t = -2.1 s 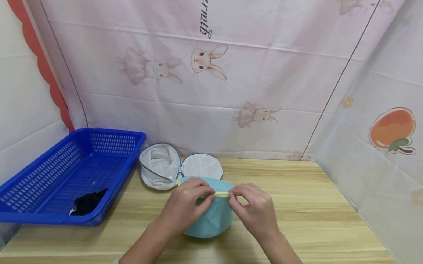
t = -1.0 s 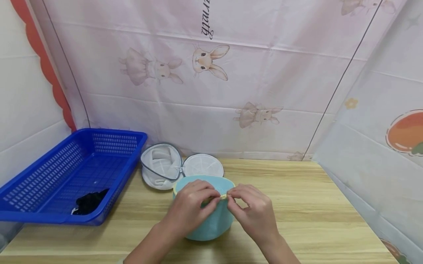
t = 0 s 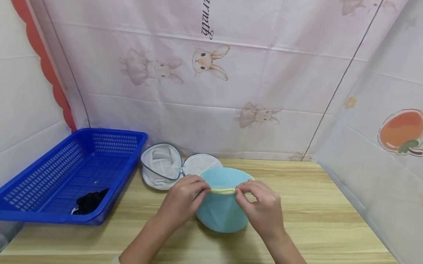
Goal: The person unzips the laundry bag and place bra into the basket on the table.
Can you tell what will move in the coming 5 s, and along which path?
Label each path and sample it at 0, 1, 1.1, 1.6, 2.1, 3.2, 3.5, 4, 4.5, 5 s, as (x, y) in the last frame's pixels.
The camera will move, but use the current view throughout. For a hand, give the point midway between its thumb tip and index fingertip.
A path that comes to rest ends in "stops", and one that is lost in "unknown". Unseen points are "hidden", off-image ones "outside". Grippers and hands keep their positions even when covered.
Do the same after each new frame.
left hand: (208, 190) (218, 198) (218, 198) (216, 197) (217, 197) (217, 198) (215, 196) (217, 198) (216, 196) (213, 193)
right hand: (235, 190) (221, 199) (221, 201) (216, 199) (216, 196) (216, 195) (220, 192) (220, 191) (224, 190) (228, 186)

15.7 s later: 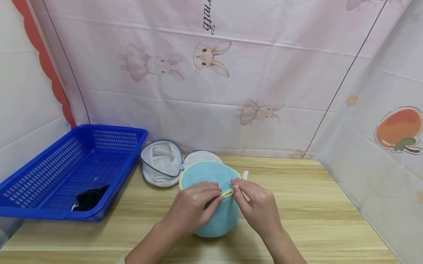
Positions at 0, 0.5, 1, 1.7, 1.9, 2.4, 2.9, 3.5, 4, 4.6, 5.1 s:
light blue mesh laundry bag with yellow zipper: (213, 200) (214, 202) (217, 201) (217, 205) (215, 205) (211, 205) (210, 206) (207, 212) stops
yellow and black bra: hidden hidden (196, 186) (196, 186) (196, 186) (196, 186) (205, 204) (207, 207) (160, 165) (78, 187) (78, 189)
left hand: (220, 196) (221, 199) (220, 199) (206, 197) (204, 203) (192, 192) (197, 207) (198, 208) (156, 160) (68, 179) unknown
right hand: (231, 185) (222, 194) (238, 183) (236, 197) (231, 200) (227, 204) (225, 208) stops

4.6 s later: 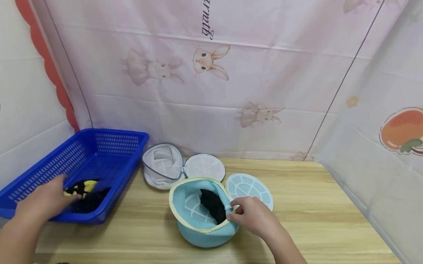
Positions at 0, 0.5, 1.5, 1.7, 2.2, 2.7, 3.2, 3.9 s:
light blue mesh laundry bag with yellow zipper: (206, 213) (205, 213) (209, 211) (209, 211) (210, 211) (214, 209) (212, 208) (235, 199)
rolled black bra: (213, 205) (213, 205) (229, 210) (228, 211) (228, 212) (216, 179) (119, 165) (108, 184)
right hand: (225, 212) (225, 212) (234, 214) (233, 210) (234, 211) (239, 208) (238, 209) (258, 193)

